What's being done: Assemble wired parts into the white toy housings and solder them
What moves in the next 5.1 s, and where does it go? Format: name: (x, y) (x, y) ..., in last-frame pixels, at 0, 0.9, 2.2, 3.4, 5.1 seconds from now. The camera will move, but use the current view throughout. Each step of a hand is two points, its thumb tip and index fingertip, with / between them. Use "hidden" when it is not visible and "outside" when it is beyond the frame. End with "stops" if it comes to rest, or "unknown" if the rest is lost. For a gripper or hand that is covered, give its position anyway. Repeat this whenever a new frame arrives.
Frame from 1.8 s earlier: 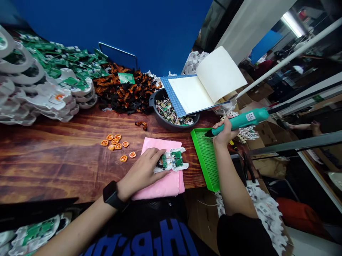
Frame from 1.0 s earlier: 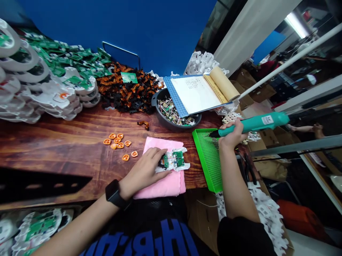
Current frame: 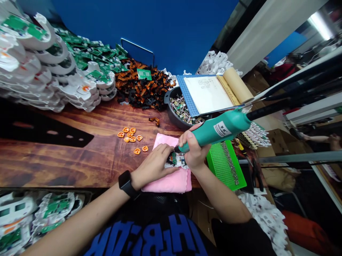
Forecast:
teal electric screwdriver: (215, 130) (259, 124) (266, 123) (228, 161) hidden
right hand: (187, 133)/(189, 130) (246, 119)/(245, 121) (253, 118)/(256, 121) (192, 156)/(197, 147) unknown

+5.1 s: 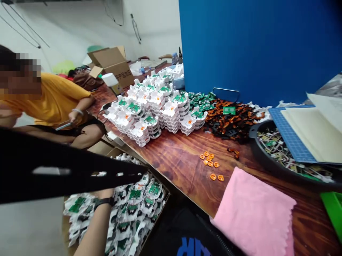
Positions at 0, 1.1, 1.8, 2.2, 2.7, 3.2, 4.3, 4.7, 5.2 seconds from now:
white toy housing with circuit board: hidden (173, 100) (220, 161) (246, 200) (245, 203) stops
white toy housing with circuit board: hidden hidden (223, 169) (249, 208) hidden hidden hidden hidden hidden
small wired circuit board: hidden hidden hidden (306, 148) (246, 171) (263, 174) (267, 178) (268, 179) (268, 183)
black and orange plastic part: (233, 153) (233, 153) (233, 153) (233, 153) (233, 153) (238, 151) (253, 176) (253, 176) (255, 180)

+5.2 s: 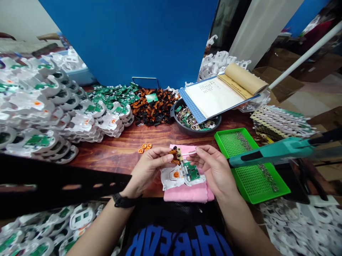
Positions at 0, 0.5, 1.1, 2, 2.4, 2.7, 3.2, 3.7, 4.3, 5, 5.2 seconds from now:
white toy housing with circuit board: (182, 174) (182, 174) (182, 174) (182, 174) (182, 174) (182, 174) (182, 174) (182, 174) (183, 171) (184, 168) (176, 149)
small wired circuit board: (179, 154) (179, 155) (181, 157) (181, 157) (181, 156) (180, 157) (181, 157) (180, 157) (186, 168) (213, 151) (206, 151)
black and orange plastic part: (175, 156) (176, 156) (178, 157) (177, 158) (177, 157) (178, 159) (178, 158) (177, 157) (183, 174) (209, 156) (202, 157)
left hand: (176, 157)/(174, 151) (178, 157)/(175, 152) (181, 157)/(176, 155) (181, 158)/(175, 156) (181, 159)/(175, 156) (182, 162)/(176, 158) (181, 159)/(176, 157) (178, 157)/(175, 155) (187, 171)/(191, 172) (181, 179)/(179, 161) (182, 160)/(168, 149)
right hand: (198, 149)/(198, 149) (197, 150)/(198, 149) (199, 146)/(199, 147) (192, 149)/(192, 151) (193, 150)/(193, 143) (184, 155)/(182, 153) (185, 157)/(183, 151) (186, 163)/(184, 163) (195, 173)/(193, 169) (220, 161)/(220, 157) (212, 160)/(212, 156)

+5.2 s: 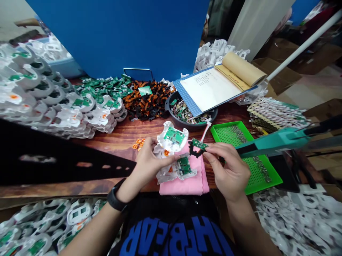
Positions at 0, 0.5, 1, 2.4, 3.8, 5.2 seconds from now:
white toy housing with circuit board: (170, 144) (166, 141) (164, 143) (169, 137) (171, 139) (179, 146)
small wired circuit board: (199, 145) (172, 143) (165, 144) (170, 145) (171, 149) (175, 159)
black and orange plastic part: (195, 151) (171, 147) (164, 149) (170, 150) (171, 153) (173, 163)
left hand: (176, 155)/(161, 144) (165, 141)/(162, 143) (158, 144)/(159, 147) (163, 146)/(161, 146) (165, 150)/(164, 149) (165, 160)/(167, 157)
right hand: (206, 154)/(205, 150) (180, 146)/(177, 145) (168, 147)/(166, 148) (168, 150)/(171, 143) (180, 144)/(176, 138) (182, 150)/(190, 130)

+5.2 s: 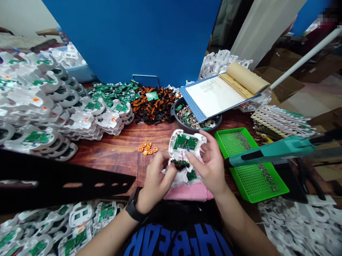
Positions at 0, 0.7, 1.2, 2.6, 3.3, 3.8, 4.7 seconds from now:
teal electric screwdriver: (271, 151) (271, 151) (271, 151) (271, 151) (285, 115) (268, 114) (276, 110)
white toy housing with circuit board: (185, 151) (187, 154) (212, 142) (189, 169) (190, 167) stops
white toy housing with circuit board: (185, 177) (185, 177) (183, 175) (114, 153) stops
small wired circuit board: (181, 163) (184, 164) (205, 148) (184, 170) stops
black and orange plastic part: (179, 167) (192, 158) (201, 151) (180, 173) hidden hidden hidden
left hand: (172, 164)/(174, 161) (181, 158)/(178, 150) (186, 192)/(184, 157) unknown
right hand: (188, 154)/(196, 135) (187, 159)/(194, 142) (215, 140)/(222, 134) (249, 180)/(257, 175) (271, 111)/(288, 111) (258, 109)/(272, 110) (263, 106)/(280, 106)

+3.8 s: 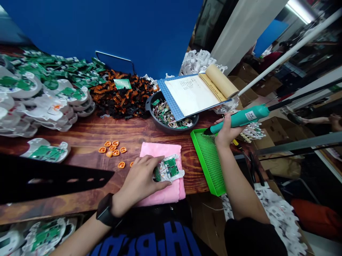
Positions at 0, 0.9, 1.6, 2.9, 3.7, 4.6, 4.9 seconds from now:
teal electric screwdriver: (238, 119) (244, 117) (258, 150) (256, 164) (247, 167) (234, 143) (211, 138)
white toy housing with circuit board: (166, 169) (166, 170) (173, 168) (173, 168) (173, 168) (169, 170) (169, 170)
left hand: (167, 181)/(164, 160) (169, 181)/(167, 157) (179, 172)/(180, 171) (177, 171)/(178, 173) (176, 173)/(180, 170) (173, 181)/(170, 156) (173, 182)/(169, 157)
right hand: (230, 114)/(240, 116) (234, 111)/(246, 113) (253, 137)/(262, 130) (269, 148)/(284, 138) (252, 153)/(275, 141) (220, 134)/(231, 131) (198, 131)/(210, 127)

